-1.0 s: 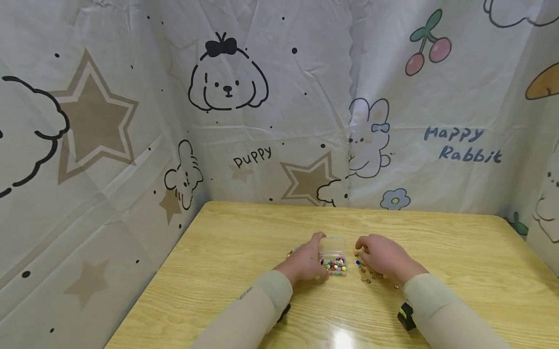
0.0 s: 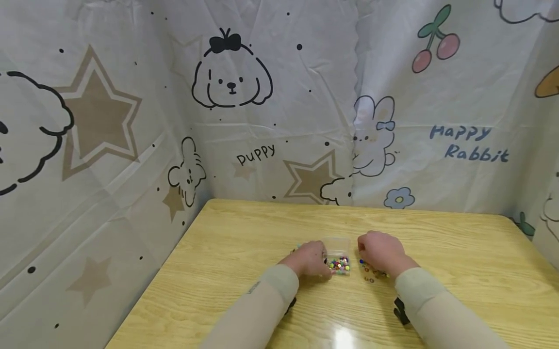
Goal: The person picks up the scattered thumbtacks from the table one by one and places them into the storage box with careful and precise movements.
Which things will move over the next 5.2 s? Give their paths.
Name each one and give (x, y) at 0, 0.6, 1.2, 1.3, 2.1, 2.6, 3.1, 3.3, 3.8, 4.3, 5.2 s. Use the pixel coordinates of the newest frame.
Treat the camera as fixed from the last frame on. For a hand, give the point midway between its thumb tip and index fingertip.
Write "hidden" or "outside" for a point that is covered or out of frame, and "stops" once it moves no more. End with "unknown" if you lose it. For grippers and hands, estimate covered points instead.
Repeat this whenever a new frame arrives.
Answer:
magenta thumbtack: hidden hidden hidden hidden (370, 253) (369, 251) (349, 257) (345, 258) hidden hidden hidden
right hand: (354, 250) (341, 255) (345, 251) (351, 247) (362, 249) (361, 246) (344, 254) (340, 257) (341, 260) (362, 250) (369, 256)

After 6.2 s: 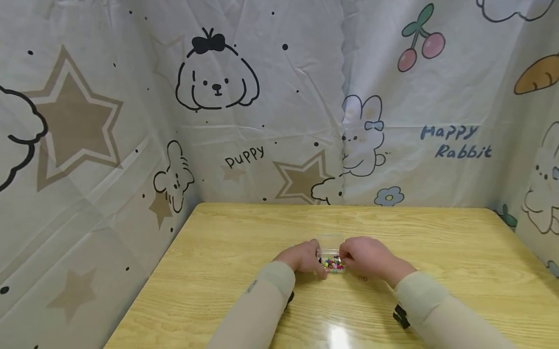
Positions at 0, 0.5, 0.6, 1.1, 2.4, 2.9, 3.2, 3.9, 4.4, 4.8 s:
small colored thumbtack: hidden hidden hidden hidden (373, 261) (361, 259) (347, 259) (337, 263) hidden hidden
right hand: (336, 258) (333, 261) (332, 261) (333, 259) (367, 259) (353, 255) (341, 257) (333, 261) (345, 248) (370, 259)

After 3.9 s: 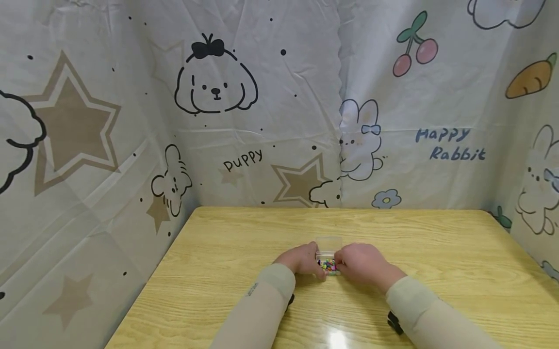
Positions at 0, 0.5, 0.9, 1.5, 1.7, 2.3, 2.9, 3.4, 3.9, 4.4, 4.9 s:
small colored thumbtack: hidden hidden hidden (377, 271) (377, 270) (352, 264) (336, 266) hidden hidden hidden hidden
right hand: (332, 264) (344, 250) (369, 261) (373, 270) (373, 268) (348, 261) (333, 264) (341, 259) (364, 258) (368, 267) (362, 264)

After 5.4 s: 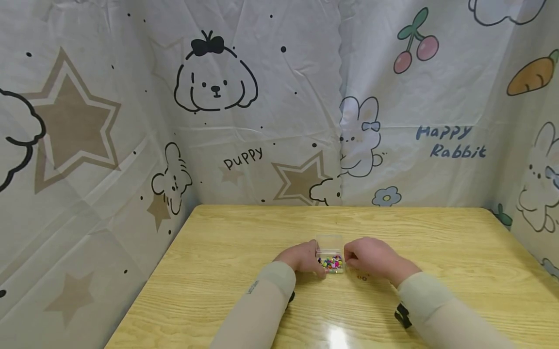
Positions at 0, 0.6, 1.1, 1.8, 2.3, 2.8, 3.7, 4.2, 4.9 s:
small colored thumbtack: (347, 262) (335, 263) hidden hidden hidden hidden hidden hidden hidden
small colored thumbtack: hidden hidden hidden (375, 270) (374, 269) (368, 265) (337, 263) hidden hidden
right hand: (341, 258) (331, 261) (332, 259) (369, 263) (369, 266) (362, 262) (333, 260) (332, 261) (355, 247)

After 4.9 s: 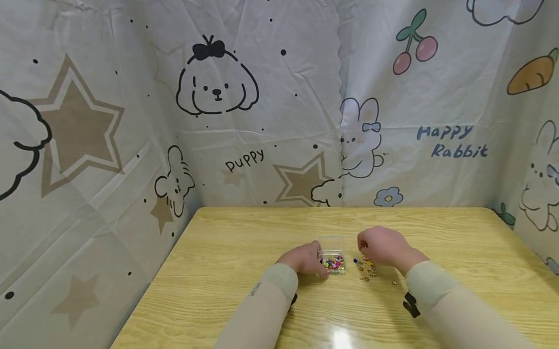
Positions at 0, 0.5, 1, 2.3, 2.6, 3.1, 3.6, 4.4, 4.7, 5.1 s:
small colored thumbtack: hidden (367, 260) (367, 260) (342, 260) (339, 262) hidden hidden hidden hidden hidden
gold thumbtack: hidden (361, 262) (361, 262) hidden hidden hidden (356, 261) (344, 259) (341, 260) hidden
right hand: (356, 247) (363, 254) (362, 256) (337, 258) (335, 258) (351, 257) (350, 260) (337, 258) stops

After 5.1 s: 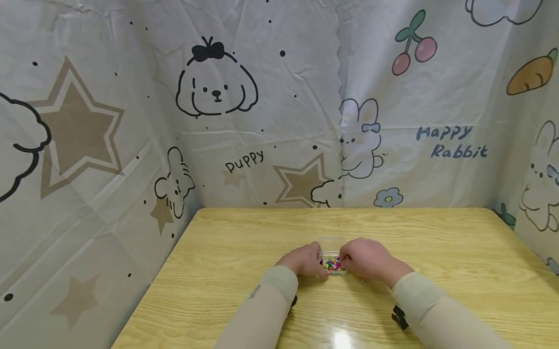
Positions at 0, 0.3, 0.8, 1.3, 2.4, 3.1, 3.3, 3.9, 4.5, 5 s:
gold thumbtack: hidden hidden hidden hidden hidden (359, 265) (356, 261) (342, 263) hidden hidden
right hand: (335, 259) (345, 251) (349, 258) (346, 255) (341, 252) (353, 257) (348, 257) (336, 260) (353, 267) (354, 269)

